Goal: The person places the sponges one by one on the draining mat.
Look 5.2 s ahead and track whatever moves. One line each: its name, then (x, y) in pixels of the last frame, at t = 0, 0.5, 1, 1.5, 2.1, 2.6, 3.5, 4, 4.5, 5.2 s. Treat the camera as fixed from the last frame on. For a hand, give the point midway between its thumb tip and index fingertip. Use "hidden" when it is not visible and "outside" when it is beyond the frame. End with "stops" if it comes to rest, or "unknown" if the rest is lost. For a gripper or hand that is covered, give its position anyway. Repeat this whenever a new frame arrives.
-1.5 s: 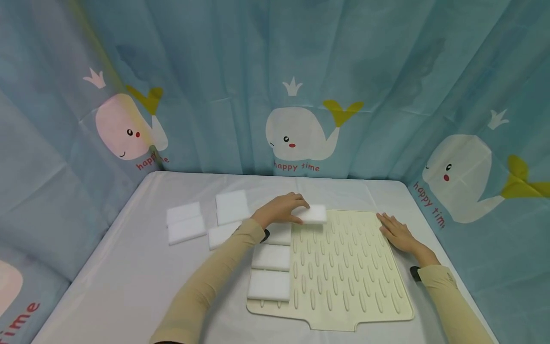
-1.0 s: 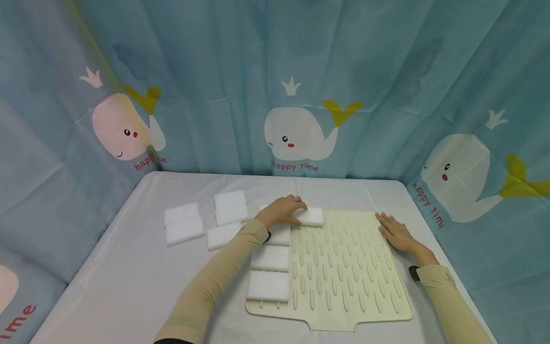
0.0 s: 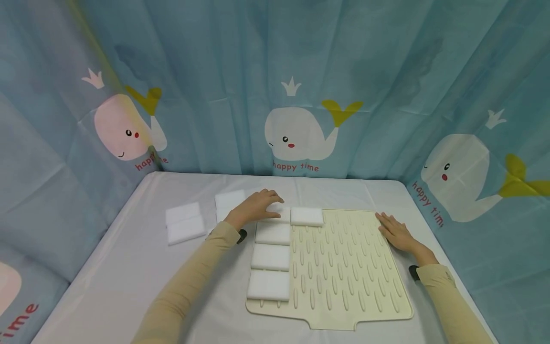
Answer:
white rectangular sponge: (229, 198) (229, 198) (229, 198) (229, 198) (229, 198) (236, 196) (255, 195) (277, 204) (295, 214) (313, 227)
left hand: (276, 211) (251, 205) (228, 203) (224, 202) (224, 201) (223, 197) (245, 197) (267, 206) (287, 216) (305, 228)

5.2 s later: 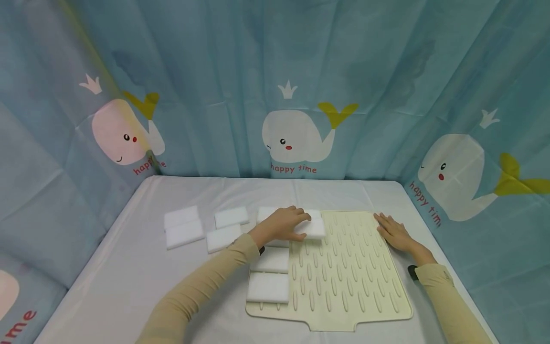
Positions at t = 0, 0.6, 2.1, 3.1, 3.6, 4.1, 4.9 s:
left hand: (303, 230) (306, 238) (254, 218) (192, 217) (176, 218) stops

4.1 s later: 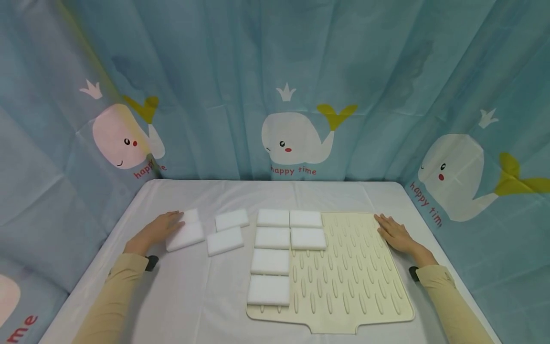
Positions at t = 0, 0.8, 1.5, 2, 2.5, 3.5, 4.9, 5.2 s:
white rectangular sponge: (189, 216) (186, 217) (190, 208) (200, 206) (219, 210) (245, 219) (298, 244) (309, 249)
left hand: (175, 220) (175, 219) (179, 210) (190, 207) (210, 211) (237, 221) (292, 247) (303, 252)

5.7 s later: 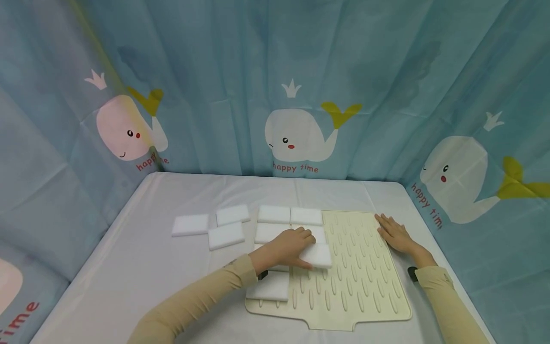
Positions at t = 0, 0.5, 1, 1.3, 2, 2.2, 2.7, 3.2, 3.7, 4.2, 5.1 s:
white rectangular sponge: (190, 225) (190, 225) (190, 225) (190, 225) (190, 225) (190, 225) (190, 225) (190, 225) (197, 224) (193, 223) (224, 218)
left hand: (309, 258) (310, 262) (307, 264) (299, 252) (252, 229) (237, 226) (201, 221) (177, 221) (175, 226) (170, 224) (201, 219)

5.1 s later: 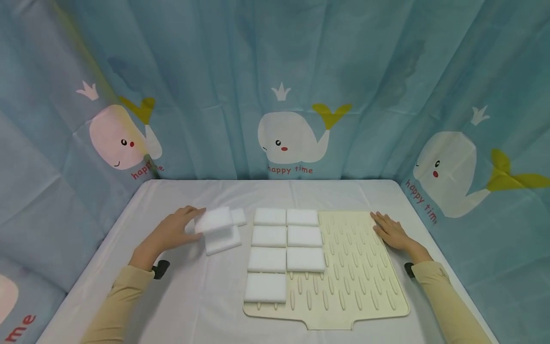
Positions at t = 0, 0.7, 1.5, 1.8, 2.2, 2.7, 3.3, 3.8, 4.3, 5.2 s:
white rectangular sponge: (213, 220) (253, 235) (285, 254) (297, 265) (307, 276) (309, 281) (309, 289) stops
left hand: (196, 224) (236, 236) (269, 257) (281, 267) (291, 279) (293, 283) (294, 292) (290, 284) (262, 257) (211, 241)

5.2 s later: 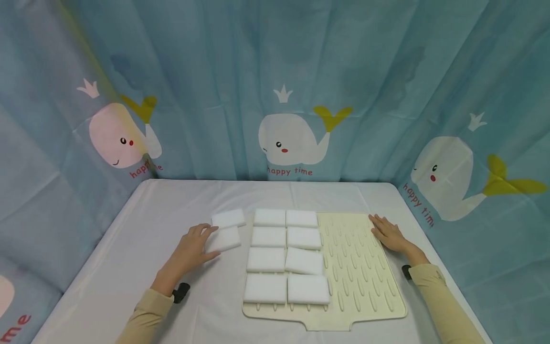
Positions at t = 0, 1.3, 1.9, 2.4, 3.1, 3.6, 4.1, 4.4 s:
white rectangular sponge: (224, 240) (224, 240) (223, 241) (236, 233) (263, 228) (282, 225) (301, 219) (313, 217)
left hand: (211, 241) (205, 245) (203, 245) (218, 237) (247, 231) (267, 227) (286, 222) (299, 220)

